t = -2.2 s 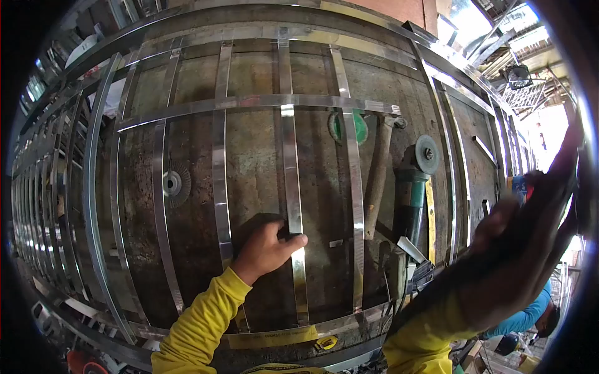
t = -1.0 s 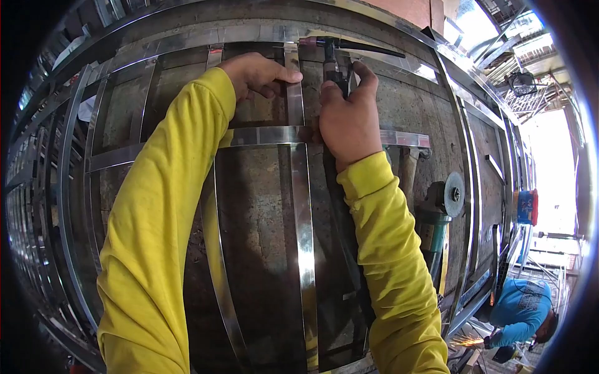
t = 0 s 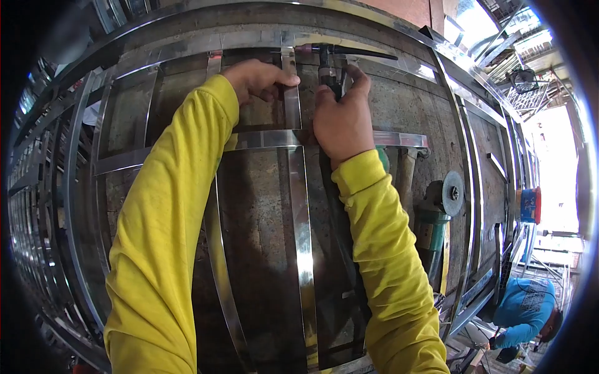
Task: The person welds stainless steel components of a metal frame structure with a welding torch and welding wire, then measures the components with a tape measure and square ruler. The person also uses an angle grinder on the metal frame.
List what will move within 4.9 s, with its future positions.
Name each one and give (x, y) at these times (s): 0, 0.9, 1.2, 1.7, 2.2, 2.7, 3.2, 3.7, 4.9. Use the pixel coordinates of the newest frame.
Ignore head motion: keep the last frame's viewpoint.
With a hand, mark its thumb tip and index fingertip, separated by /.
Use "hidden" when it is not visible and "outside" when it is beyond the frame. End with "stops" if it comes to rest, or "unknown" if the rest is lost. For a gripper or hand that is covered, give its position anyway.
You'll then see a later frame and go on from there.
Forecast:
black TIG welding torch with pink nozzle: (327, 69) (321, 35) (317, 11) (293, 71) (283, 66) (284, 68) (284, 68) (287, 69) (310, 86)

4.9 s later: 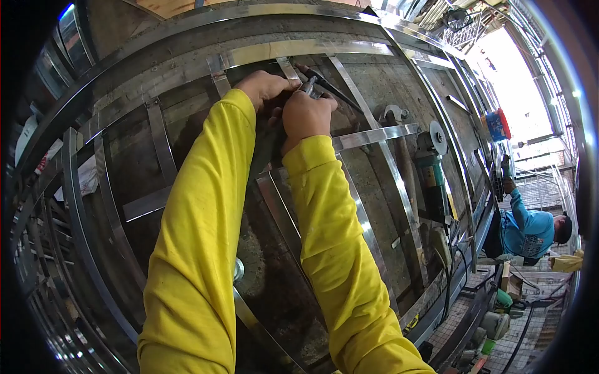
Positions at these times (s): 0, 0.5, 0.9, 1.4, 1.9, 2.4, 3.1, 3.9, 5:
right hand: (289, 95)/(296, 91) (292, 93)/(318, 91) (293, 93)/(324, 86) (291, 93)/(324, 82) stops

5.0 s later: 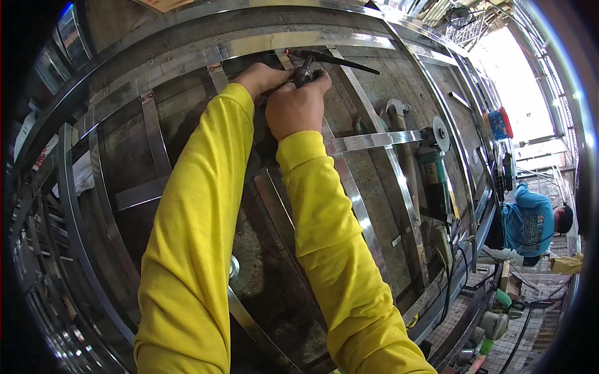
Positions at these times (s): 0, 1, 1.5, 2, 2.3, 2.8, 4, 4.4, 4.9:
black TIG welding torch with pink nozzle: (304, 70) (466, 114) hidden outside outside (445, 367) outside outside outside
left hand: (301, 73)/(282, 81) (301, 68)/(281, 78) outside outside outside outside outside outside outside
right hand: (288, 86)/(324, 72) (465, 143)/(470, 128) unknown

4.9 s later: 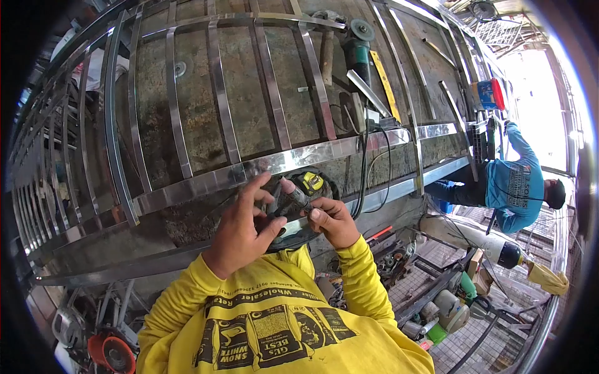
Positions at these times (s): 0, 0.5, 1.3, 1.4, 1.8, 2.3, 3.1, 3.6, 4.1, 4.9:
black TIG welding torch with pink nozzle: (288, 206) (287, 207) (291, 213) (294, 216) (286, 214) (266, 179) (256, 177) (256, 184) (261, 195) (482, 286)
left hand: (283, 221)/(268, 175) (282, 220)/(275, 175) (284, 238)/(275, 220) (285, 241)/(277, 223) (279, 236)/(272, 221) (262, 203)/(265, 200) (247, 196)/(251, 180) (250, 208)/(250, 188) (259, 222)/(257, 202) (304, 223)/(310, 208)
right hand: (313, 212)/(304, 214) (311, 212)/(304, 215) (316, 216)/(311, 213) (322, 216)/(312, 216) (329, 220)/(317, 221) (308, 193)/(313, 188) (308, 169)/(303, 193) (311, 176)/(306, 190) (310, 188)/(306, 211) (460, 302)/(477, 253)

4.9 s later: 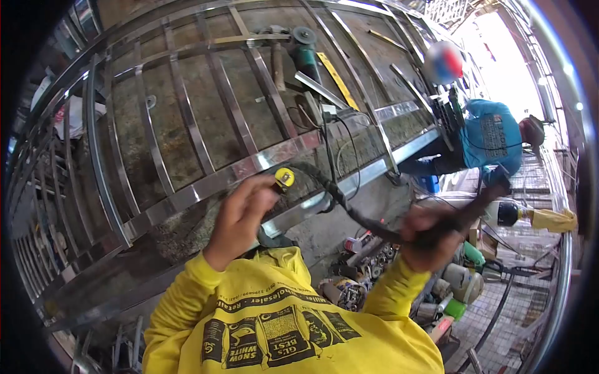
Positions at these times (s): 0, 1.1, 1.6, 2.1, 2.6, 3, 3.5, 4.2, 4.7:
black TIG welding torch with pink nozzle: (465, 217) (511, 237) (482, 180) (405, 103) (297, 137) (300, 136) (295, 152) (292, 147) (289, 145)
thin welding filler wire: hidden (378, 79) (324, 84) (198, 116) (222, 162) (238, 163) (239, 162) (229, 164) (230, 164)
left hand: (266, 195)/(271, 184) (386, 93)/(379, 86) (395, 51)/(396, 51) (181, 127)/(187, 113) (221, 169)/(231, 155) (222, 172)/(232, 160) (224, 172)/(233, 160) (224, 172)/(234, 158) (229, 169)/(235, 158)
right hand: (446, 238)/(448, 189) (497, 243)/(507, 252) (474, 189)/(485, 188) (405, 120)/(416, 106) (302, 141)/(317, 125) (300, 141)/(317, 125) (301, 159)/(310, 142) (301, 159)/(298, 135) (292, 139)/(297, 140)

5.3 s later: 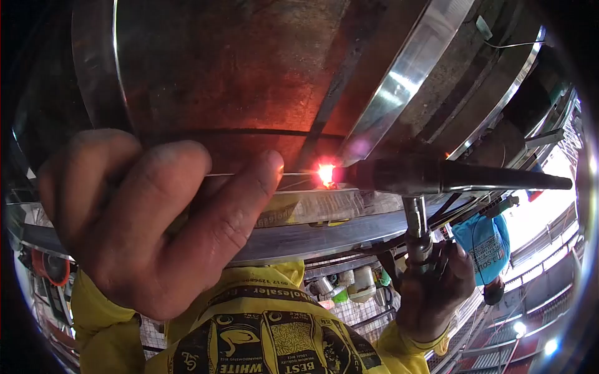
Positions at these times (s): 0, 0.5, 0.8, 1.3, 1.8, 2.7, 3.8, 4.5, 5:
black TIG welding torch with pink nozzle: (415, 215) (425, 217) (429, 218) (429, 217) (431, 213) (429, 214) (422, 215) (414, 225) hidden
thin welding filler wire: (223, 175) (268, 180) (241, 169) (263, 178) (275, 177) (268, 173) (279, 182) (241, 201) hidden
left hand: (190, 175)/(269, 162) (240, 196)/(307, 171) (227, 191)/(287, 155) (238, 189)/(314, 167) (245, 197)/(318, 172) (244, 186)/(322, 163) (251, 194)/(317, 173) (226, 216)/(285, 192) (276, 236)/(304, 200)
right hand: (414, 288)/(438, 249) (416, 264)/(451, 242) (416, 271)/(461, 244) (411, 291)/(454, 248) (418, 267)/(463, 247) (414, 269)/(454, 244) (414, 264)/(448, 243) (405, 278)/(440, 259) (403, 274)/(431, 254)

